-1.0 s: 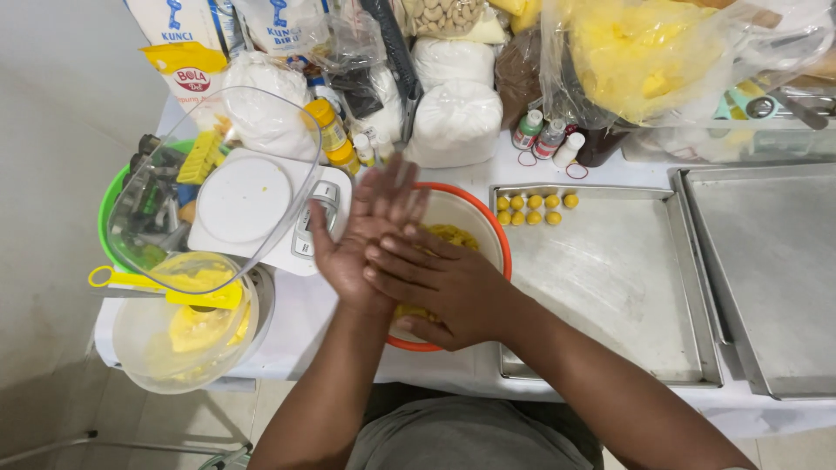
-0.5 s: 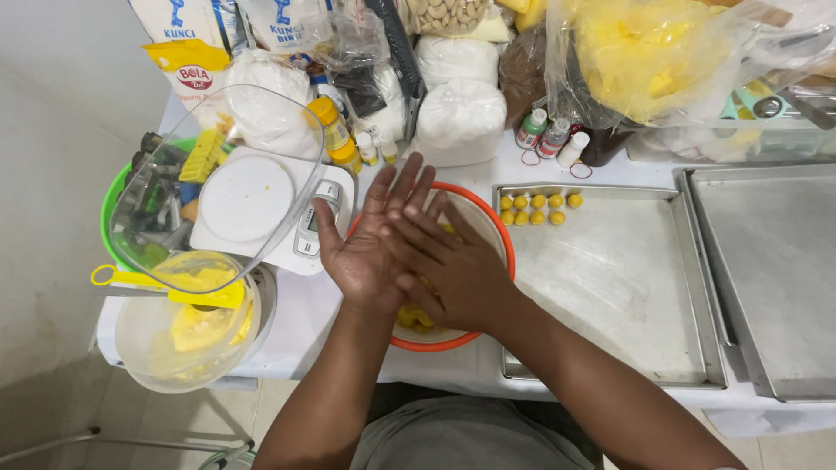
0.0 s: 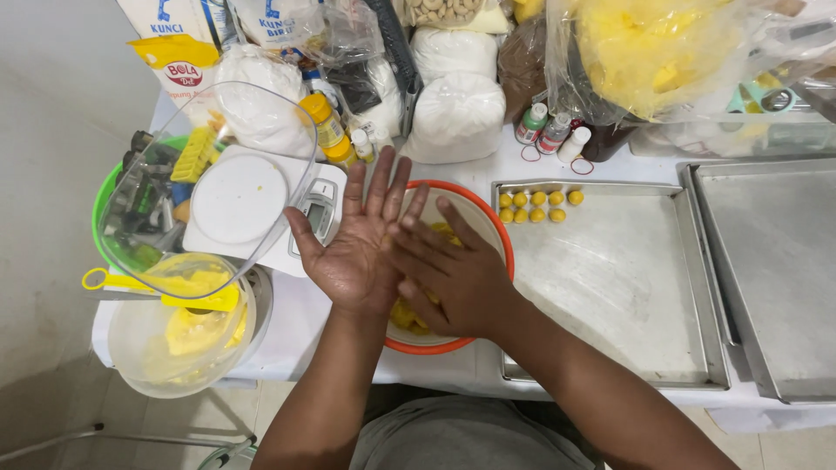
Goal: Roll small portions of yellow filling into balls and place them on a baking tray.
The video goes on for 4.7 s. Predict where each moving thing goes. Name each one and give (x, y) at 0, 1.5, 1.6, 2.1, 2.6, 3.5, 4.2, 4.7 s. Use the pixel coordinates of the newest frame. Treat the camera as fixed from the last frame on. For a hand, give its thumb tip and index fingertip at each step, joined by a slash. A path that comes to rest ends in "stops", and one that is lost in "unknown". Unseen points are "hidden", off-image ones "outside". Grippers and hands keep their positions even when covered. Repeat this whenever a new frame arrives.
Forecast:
small yellow filling ball: hidden (387, 241) (387, 241) (383, 244) (379, 247) (373, 255) (376, 250) (385, 237)
left hand: (287, 214)/(359, 163) (301, 200)/(379, 162) (292, 202)/(358, 162) (302, 198)/(365, 161) (293, 213)/(357, 164) (281, 208)/(338, 161) (288, 203)/(340, 163) (304, 198)/(367, 160)
right hand: (396, 287)/(385, 250) (397, 270)/(382, 223) (401, 281)/(383, 247) (390, 327)/(358, 277) (385, 291)/(372, 235) (399, 290)/(371, 257) (396, 277)/(374, 245) (398, 260)/(386, 221)

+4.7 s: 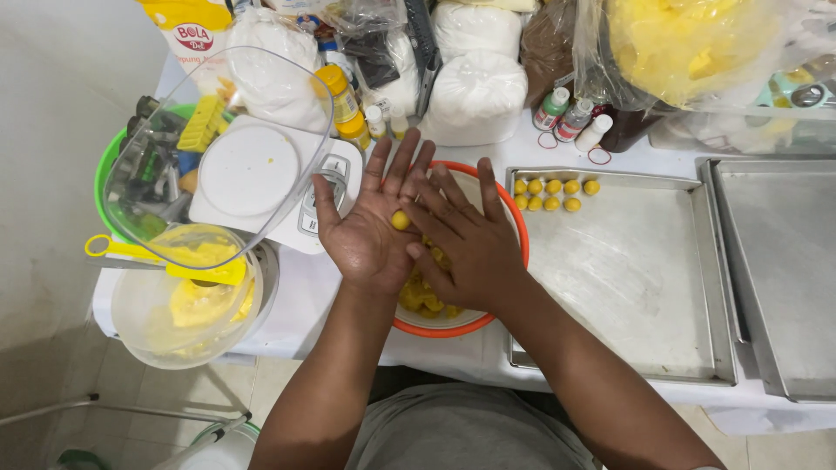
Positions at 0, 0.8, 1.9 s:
small yellow filling ball: (400, 219) (407, 238) (592, 203)
right hand: (412, 243)/(402, 203) (416, 241)/(410, 234) (590, 212)/(594, 186)

